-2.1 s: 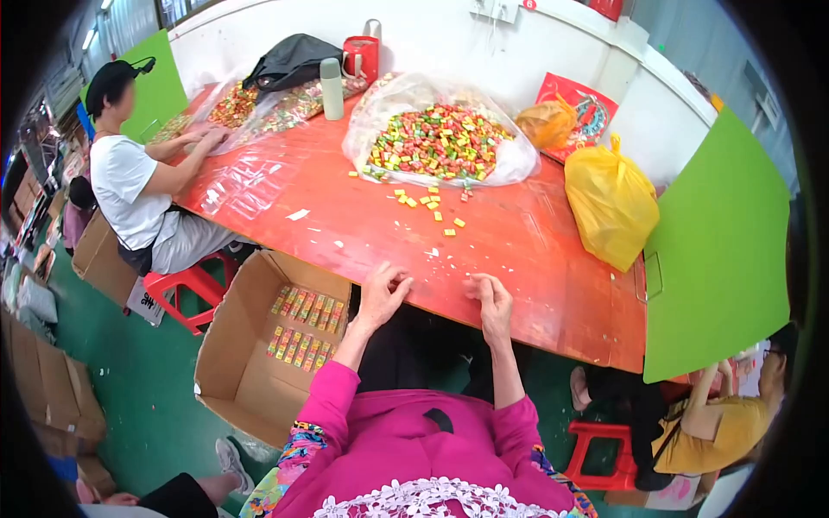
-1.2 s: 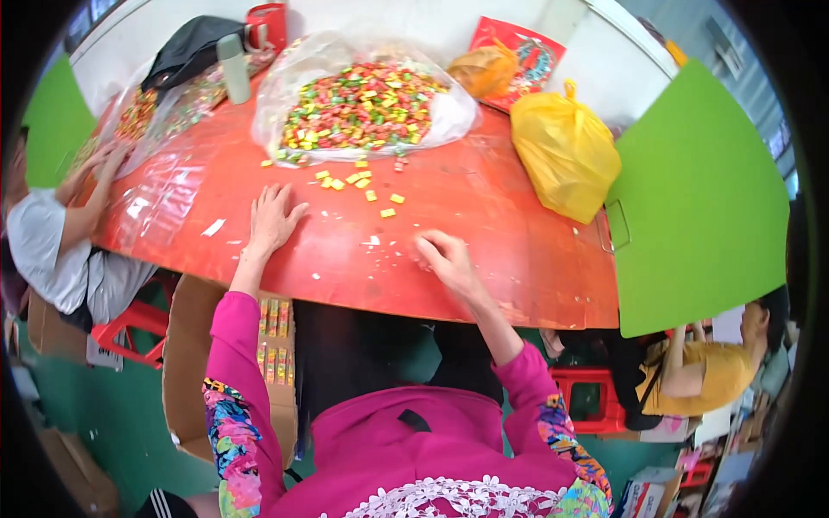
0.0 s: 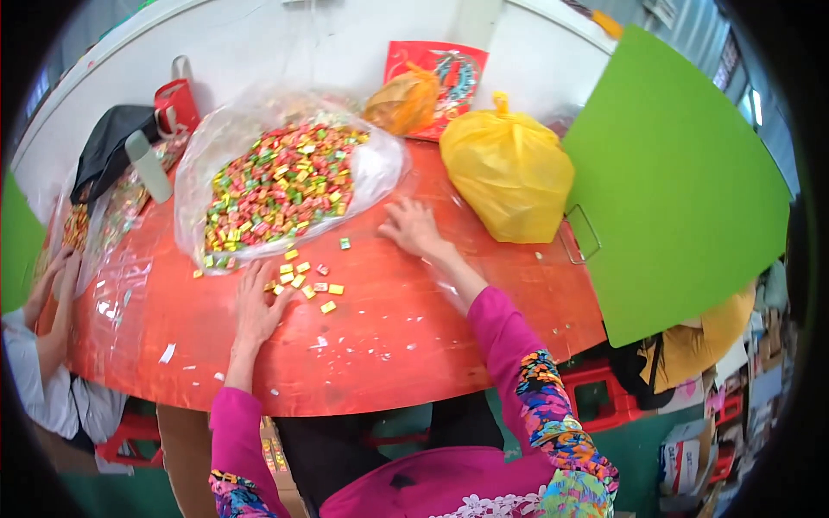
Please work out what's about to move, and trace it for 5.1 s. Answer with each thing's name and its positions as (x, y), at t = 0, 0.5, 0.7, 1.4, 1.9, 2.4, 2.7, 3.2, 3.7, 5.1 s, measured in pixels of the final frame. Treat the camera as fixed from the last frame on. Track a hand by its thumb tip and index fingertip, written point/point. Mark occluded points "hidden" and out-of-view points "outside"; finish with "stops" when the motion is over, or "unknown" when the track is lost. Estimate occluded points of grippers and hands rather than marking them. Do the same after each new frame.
left hand: (289, 292)/(268, 263) (288, 296)/(270, 271) (293, 268)/(290, 251) (509, 133)/(492, 135) (496, 144)/(490, 139) (502, 144)/(498, 138) (499, 183)/(498, 167) (488, 225)/(490, 218) (488, 245)/(506, 192) (510, 209)/(502, 164)
right hand: (382, 229)/(389, 207) (509, 118)/(511, 106) (504, 116)/(506, 104) (522, 116)/(525, 110) (523, 129)/(526, 113) (566, 145)/(563, 132) (547, 157)/(544, 142) (520, 174)/(522, 162) (541, 236)/(549, 235) (502, 307)/(498, 273)

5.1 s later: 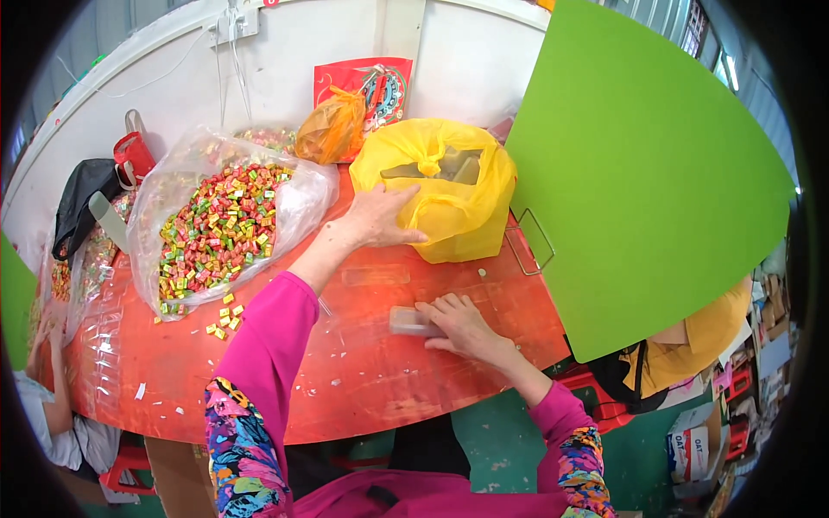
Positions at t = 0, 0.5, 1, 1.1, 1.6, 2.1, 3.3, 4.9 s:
stack of clear plastic trays: hidden hidden hidden (417, 153) (475, 314) (478, 322) stops
stack of clear plastic trays: hidden hidden hidden hidden hidden hidden (489, 281) (454, 276)
left hand: (425, 231)/(415, 182) (369, 184)/(366, 147) (376, 210)/(385, 185) (380, 217)/(390, 196) (412, 235)/(432, 220) (448, 294)/(466, 262) (415, 230)/(419, 217) (449, 274)/(458, 263)
right hand: (433, 334)/(420, 300) (409, 152)/(405, 150) (420, 157)/(419, 150) (439, 156)/(436, 150) (496, 313)/(496, 295) (456, 231)/(464, 228) (539, 296)/(528, 277) (549, 295)/(544, 260)

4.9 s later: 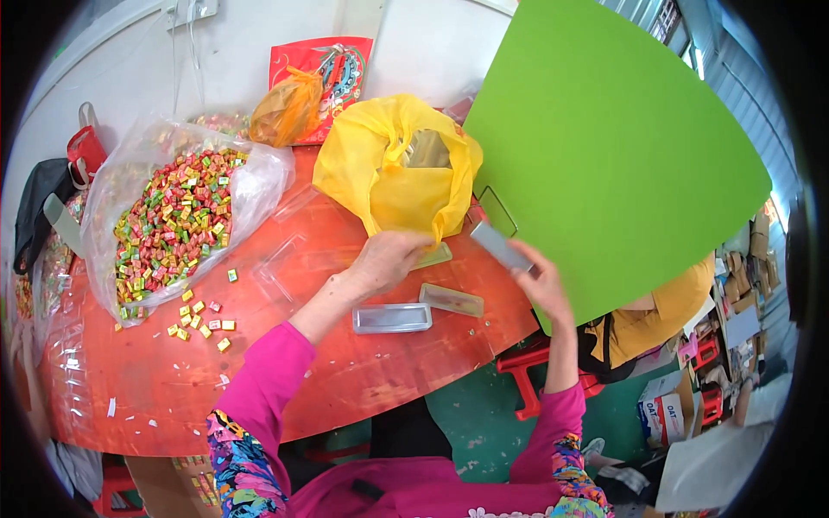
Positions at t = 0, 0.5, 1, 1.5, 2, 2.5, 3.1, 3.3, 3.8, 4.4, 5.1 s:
yellow plastic bag: (399, 171) (398, 164) (383, 157) (387, 159) (402, 166) (410, 167) (386, 160) (389, 158) (378, 156) (375, 159) (389, 163)
stack of clear plastic trays: (503, 249) (471, 271) stops
stack of clear plastic trays: hidden hidden hidden (416, 126) (430, 102) (409, 255) (419, 272) stops
stack of clear plastic trays: hidden hidden hidden hidden hidden hidden hidden hidden (418, 99) (388, 137) (465, 169)
left hand: (420, 253)/(429, 242) (407, 239)/(420, 228) (397, 256)/(412, 245) (390, 242)/(404, 231) (390, 239)/(401, 225) (379, 205)/(376, 192) (396, 250)/(403, 242) (399, 262)/(408, 250) (398, 258)/(409, 242) (384, 258)/(393, 245) (368, 213)/(372, 196)
right hand: (521, 271)/(514, 238) (442, 171)/(434, 164) (409, 131)/(411, 110) (400, 134)/(405, 116) (416, 117)/(415, 98) (401, 268)/(393, 246) (406, 139)/(407, 134) (406, 139)/(418, 131) (411, 102)/(416, 109) (377, 142)/(390, 141) (451, 187)/(444, 164)

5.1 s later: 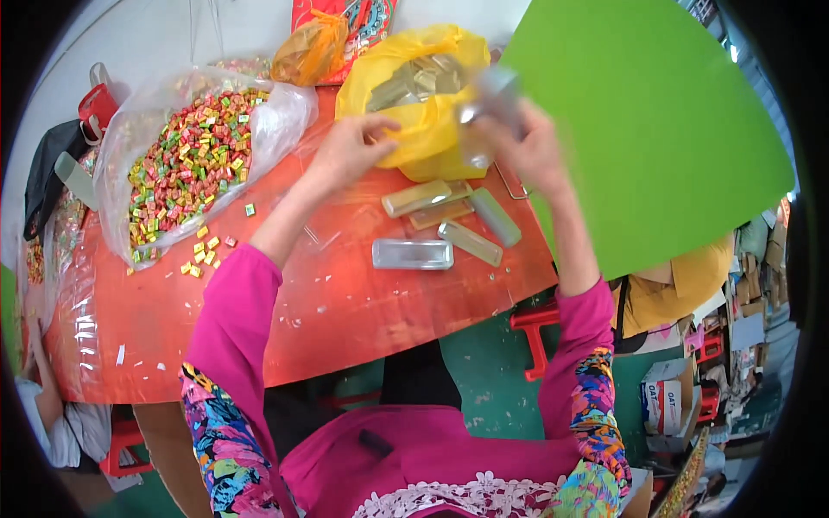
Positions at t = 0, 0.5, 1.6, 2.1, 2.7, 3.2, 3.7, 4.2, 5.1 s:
yellow plastic bag: (414, 104) (431, 114) (428, 101) (417, 105) (422, 101) (416, 104) (417, 107) (411, 104) (419, 104)
stack of clear plastic trays: (492, 110) (372, 230) (401, 211) stops
left hand: (392, 152)/(396, 136) (397, 171)/(402, 150) (402, 204)/(416, 187) (372, 121)/(372, 102) (335, 104)/(342, 79) (333, 115)/(334, 80) unknown
right hand: (478, 127)/(472, 104) (392, 231)/(379, 206) (404, 115)/(413, 96) (385, 117)/(394, 94) (380, 120)/(364, 78) (415, 79)/(411, 62) (368, 114)/(358, 99) (379, 102)/(368, 98) (382, 100)/(384, 97)

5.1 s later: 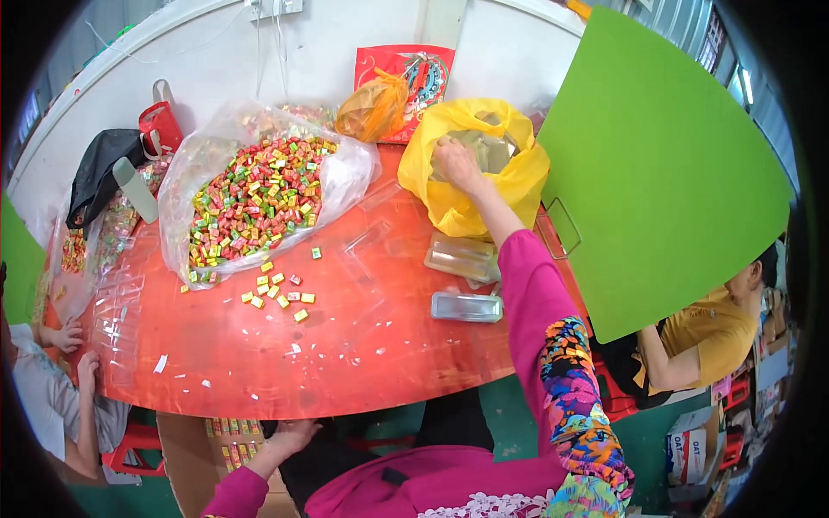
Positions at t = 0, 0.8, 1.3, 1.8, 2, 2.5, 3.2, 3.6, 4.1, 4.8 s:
stack of clear plastic trays: hidden (467, 138) (466, 260) (428, 284) stops
stack of clear plastic trays: hidden hidden hidden hidden hidden hidden (482, 131) (338, 388) (318, 448) (409, 346)
left hand: (320, 426)/(321, 411) (296, 397)/(294, 389) (309, 397)/(303, 385) (310, 403)/(303, 385) (306, 403)/(302, 389) (300, 418)/(296, 403) (308, 404)/(304, 389) (308, 399)/(289, 384) (296, 442)/(280, 438) (351, 392)/(339, 376)
right hand: (440, 158)/(441, 155) (471, 139)/(481, 130) (483, 271)/(478, 245) (448, 166)/(448, 160) (426, 160)/(428, 154) (428, 172)/(432, 165) (456, 145)/(443, 122) (338, 414)/(317, 387) (321, 474)/(304, 445) (401, 372)/(412, 340)

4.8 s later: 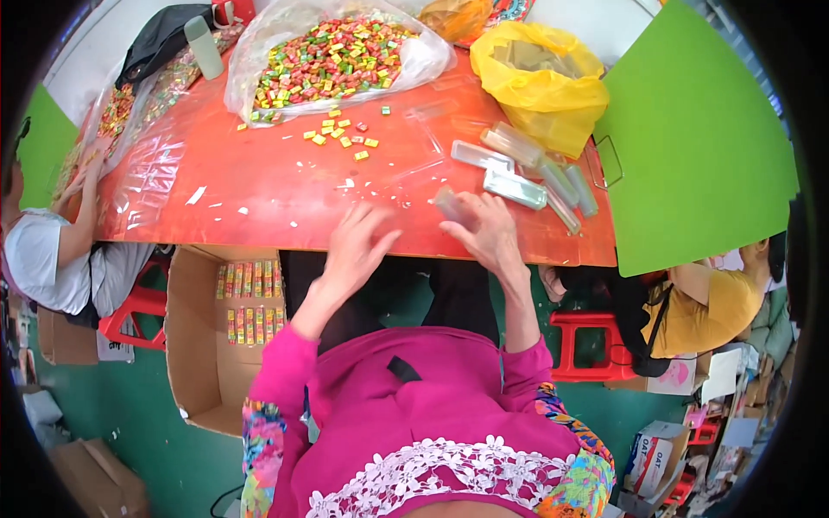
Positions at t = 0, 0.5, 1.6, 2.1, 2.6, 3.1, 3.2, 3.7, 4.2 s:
stack of clear plastic trays: (510, 148) (510, 148) (510, 148) (510, 148) (510, 148) (468, 120) (469, 123) (470, 118) (449, 125)
stack of clear plastic trays: (482, 157) hidden hidden hidden (487, 177) (470, 171) stops
stack of clear plastic trays: (455, 208) (464, 178) (466, 183) (466, 183) (467, 187) (463, 193) stops
left hand: (392, 234)/(386, 215) (391, 207)/(392, 176) (314, 201)/(290, 166) (312, 196)/(289, 164) (466, 214)/(466, 176) (402, 221)/(396, 185) (394, 213)/(390, 180) (393, 208)/(385, 175) (392, 210)/(384, 172)
right hand: (445, 227)/(461, 199) (454, 187)/(467, 164) (432, 97)/(443, 94) (446, 129)/(456, 114) (512, 176)/(522, 163) (455, 140)/(460, 131) (420, 138)/(425, 129) (457, 121)/(466, 107) (490, 127)/(496, 114)

